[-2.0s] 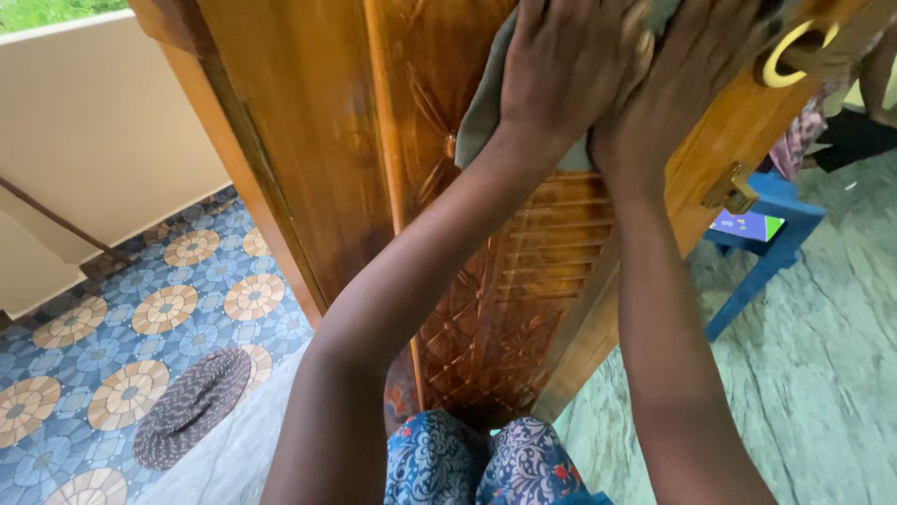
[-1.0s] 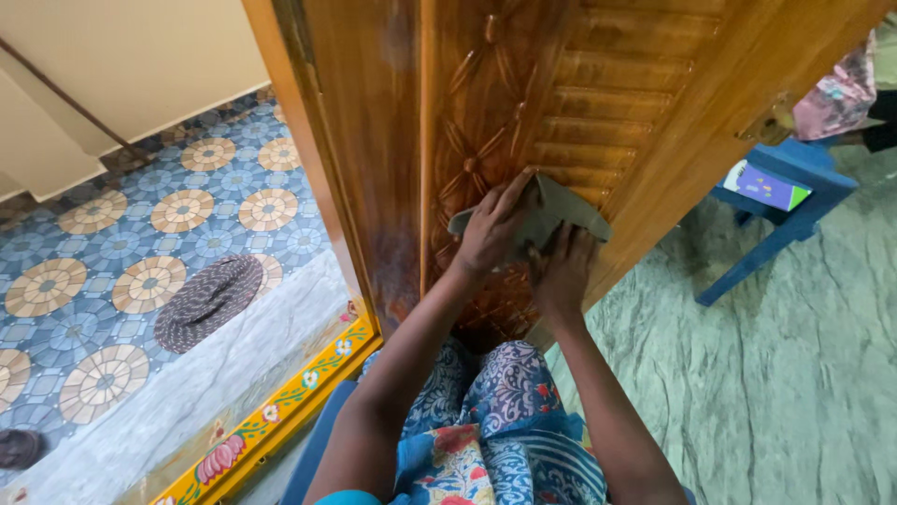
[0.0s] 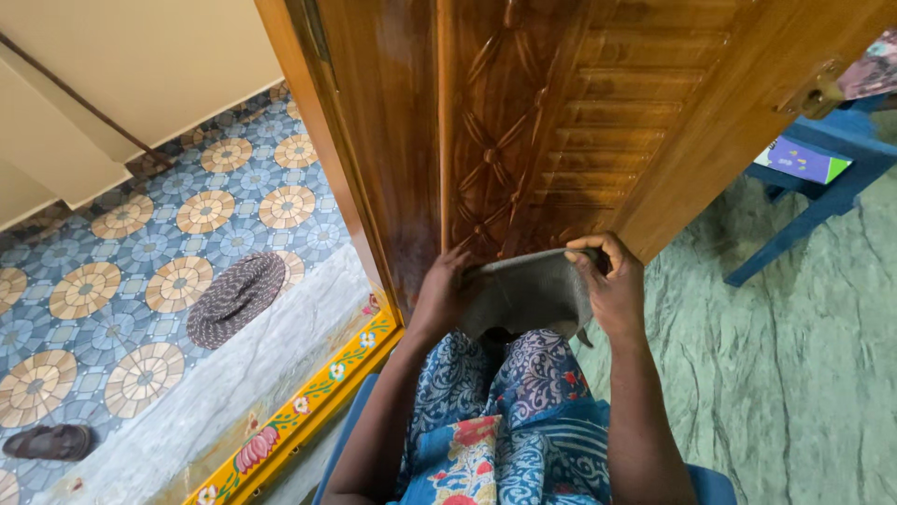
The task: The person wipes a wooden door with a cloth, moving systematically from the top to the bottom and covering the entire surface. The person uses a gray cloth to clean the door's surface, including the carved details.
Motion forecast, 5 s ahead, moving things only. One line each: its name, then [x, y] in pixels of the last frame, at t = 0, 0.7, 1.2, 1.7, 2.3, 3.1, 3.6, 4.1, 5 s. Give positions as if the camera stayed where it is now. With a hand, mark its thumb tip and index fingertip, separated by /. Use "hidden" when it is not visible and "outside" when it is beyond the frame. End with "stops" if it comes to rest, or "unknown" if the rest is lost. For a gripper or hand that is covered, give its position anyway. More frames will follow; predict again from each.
gray cloth: [527, 292] [564, 68] outside outside outside [507, 214] [476, 96] [441, 24] [504, 190]
left hand: [484, 280]/[479, 267] [456, 13]/outside outside outside outside [496, 223]/[480, 195] [457, 105]/[416, 57] [421, 16]/outside [489, 202]/[481, 167]
right hand: [572, 252]/[573, 248] outside outside outside outside [506, 220]/[525, 188] [468, 99]/[494, 35] [440, 14]/outside [503, 187]/[527, 148]

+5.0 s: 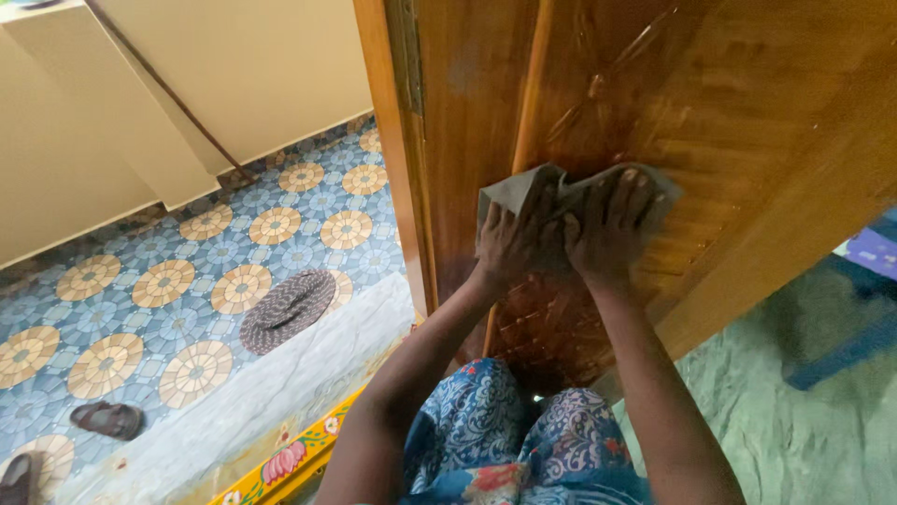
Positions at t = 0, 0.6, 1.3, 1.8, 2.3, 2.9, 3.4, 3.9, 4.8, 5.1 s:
gray cloth: [568, 217] [790, 83] [619, 248] [582, 84] [550, 11] [510, 200] [564, 240] [776, 68] [757, 193] [686, 268]
left hand: [550, 226]/[548, 192] [791, 125]/[822, 69] [584, 280]/[603, 257] [561, 102]/[557, 45] outside [497, 208]/[481, 175] [547, 246]/[538, 217] [778, 82]/outside [715, 237]/[735, 209] [647, 300]/[667, 279]
right hand: [568, 214]/[598, 179] [838, 97]/outside [630, 243]/[698, 227] [578, 78]/[622, 20] outside [504, 203]/[535, 173] [575, 253]/[598, 220] [791, 75]/outside [765, 206]/[865, 177] [700, 270]/[760, 253]

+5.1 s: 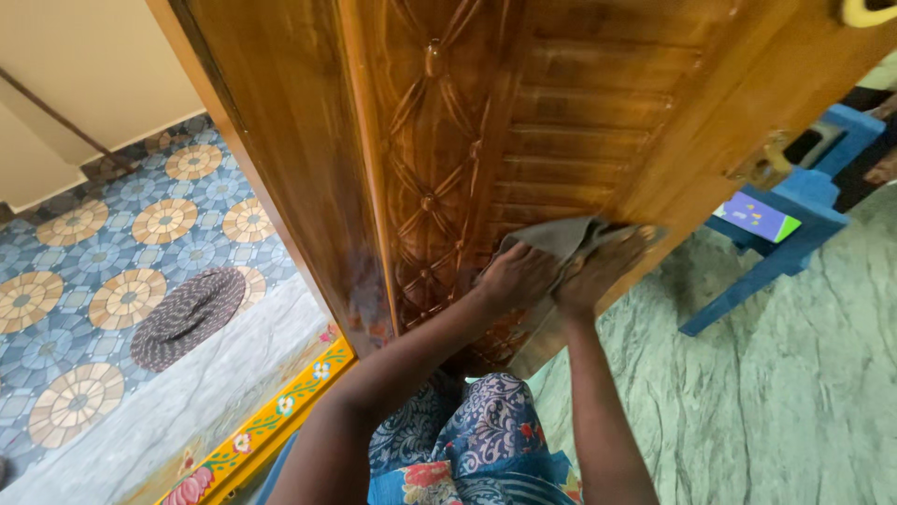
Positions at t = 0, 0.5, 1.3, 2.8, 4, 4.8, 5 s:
gray cloth: [568, 250] [514, 248] [342, 168] [598, 230] [489, 72] [367, 170] [396, 211]
left hand: [540, 282]/[556, 260] [496, 277]/[500, 248] [335, 188]/[297, 159] [592, 266]/[608, 242] [507, 99]/outside [357, 184]/[314, 142] [391, 220]/[353, 184]
right hand: [576, 252]/[625, 232] [518, 252]/[565, 225] [338, 178]/[358, 125] [606, 244]/[681, 225] [520, 88]/[585, 32] [362, 165]/[393, 113] [389, 209]/[412, 168]

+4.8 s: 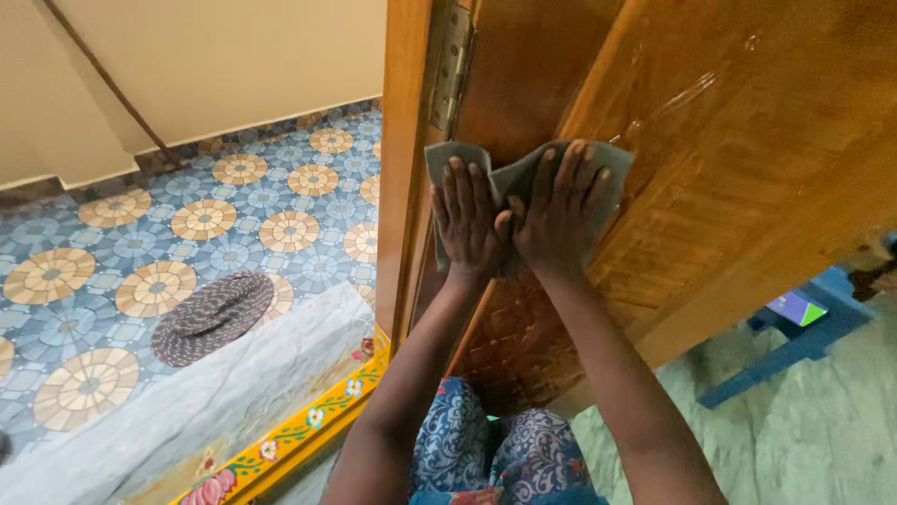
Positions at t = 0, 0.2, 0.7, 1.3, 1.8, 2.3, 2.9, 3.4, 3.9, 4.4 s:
gray cloth: [519, 199] [515, 238] [549, 232] [732, 52] [656, 171] [634, 256] [611, 308] [725, 255] [738, 245] [789, 267]
left hand: [509, 210]/[472, 166] [507, 245]/[475, 207] [547, 230]/[510, 174] [735, 27]/outside [658, 171]/[633, 112] [617, 264]/[623, 229] [599, 329]/[604, 292] [724, 264]/[741, 224] [765, 225]/[788, 182] [739, 263]/[778, 245]
right hand: [515, 193]/[557, 153] [510, 235]/[540, 202] [550, 232]/[586, 190] [775, 36]/outside [666, 181]/[724, 152] [634, 254]/[687, 242] [609, 315]/[643, 297] [686, 265]/[747, 260] [734, 212]/[808, 194] [724, 265]/[794, 254]

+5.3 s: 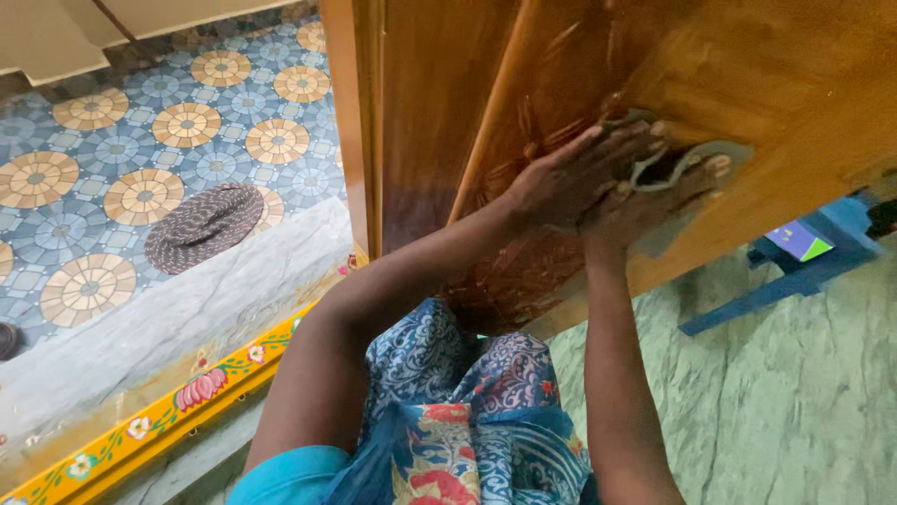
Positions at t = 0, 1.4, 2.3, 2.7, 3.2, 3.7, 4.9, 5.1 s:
gray cloth: [642, 171] [634, 30] [629, 241] [559, 220] [481, 203] [610, 235] [613, 142] [697, 157]
left hand: [621, 184]/[652, 143] [589, 88]/[556, 27] [614, 262]/[615, 242] [538, 241]/[539, 208] [466, 209]/[440, 176] [593, 249]/[579, 214] [572, 158]/[540, 105] [651, 181]/[641, 135]
right hand: [622, 181]/[707, 168] [627, 37]/outside [645, 237]/[698, 231] [567, 228]/[600, 216] [468, 223]/[506, 191] [601, 249]/[635, 223] [611, 176]/[666, 135] [688, 178]/[742, 152]

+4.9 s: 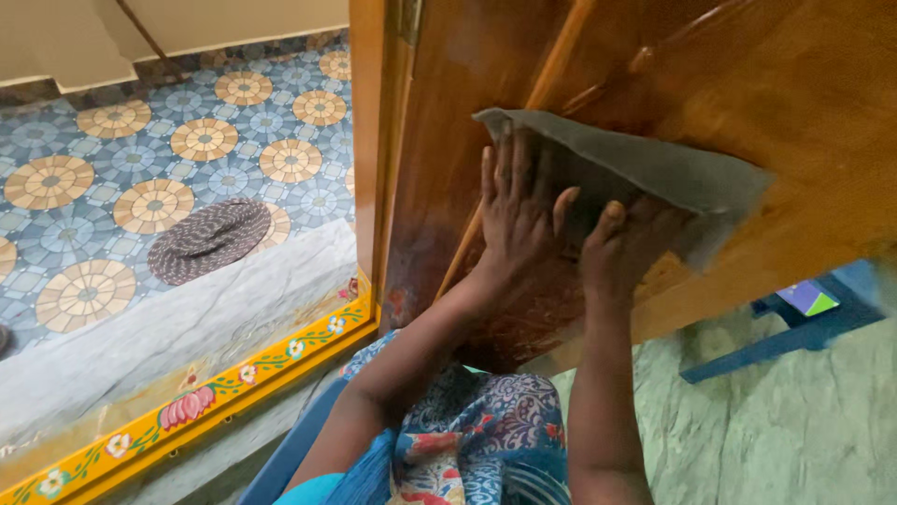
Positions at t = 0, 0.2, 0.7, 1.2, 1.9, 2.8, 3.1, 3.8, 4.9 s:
gray cloth: [617, 175] [703, 194] [688, 246] [691, 87] [567, 53] [533, 196] [594, 148] [663, 86] [667, 125]
left hand: [574, 189]/[544, 136] [654, 216]/[646, 169] [631, 262]/[627, 229] [650, 91]/[626, 10] outside [521, 188]/[491, 143] [574, 133]/[546, 72] [652, 60]/outside [680, 88]/[674, 18]
right hand: [613, 209]/[672, 171] [693, 215]/[750, 191] [688, 250]/[737, 237] [730, 91]/[805, 59] [636, 28]/outside [578, 176]/[587, 166] [669, 122]/[683, 125] [727, 78]/[796, 39] [771, 110]/[775, 115]

